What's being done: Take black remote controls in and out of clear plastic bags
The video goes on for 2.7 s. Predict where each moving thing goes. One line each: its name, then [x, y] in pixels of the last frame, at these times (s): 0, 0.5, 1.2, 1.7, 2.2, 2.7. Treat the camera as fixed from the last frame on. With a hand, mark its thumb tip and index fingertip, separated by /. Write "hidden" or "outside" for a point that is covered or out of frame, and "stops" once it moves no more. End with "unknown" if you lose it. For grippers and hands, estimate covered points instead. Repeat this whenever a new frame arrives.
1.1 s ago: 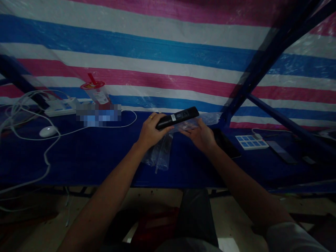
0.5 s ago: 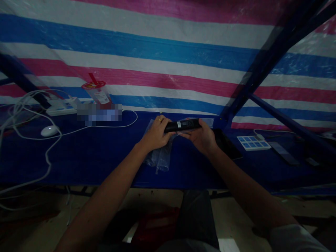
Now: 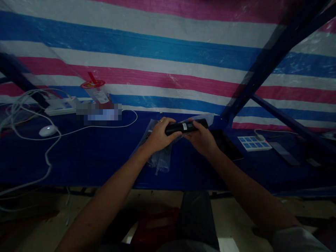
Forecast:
clear plastic bag: [196, 121] [194, 124] [197, 127] [193, 129] [193, 131] [190, 133]
black battery cover: [173, 129] [170, 128] [170, 127] [170, 128] [173, 128] [167, 121]
left hand: [179, 132]/[176, 124] [178, 128]/[172, 126] [177, 127]/[172, 125] [176, 127]/[171, 125] [179, 134]/[177, 124] [166, 115]/[170, 123]

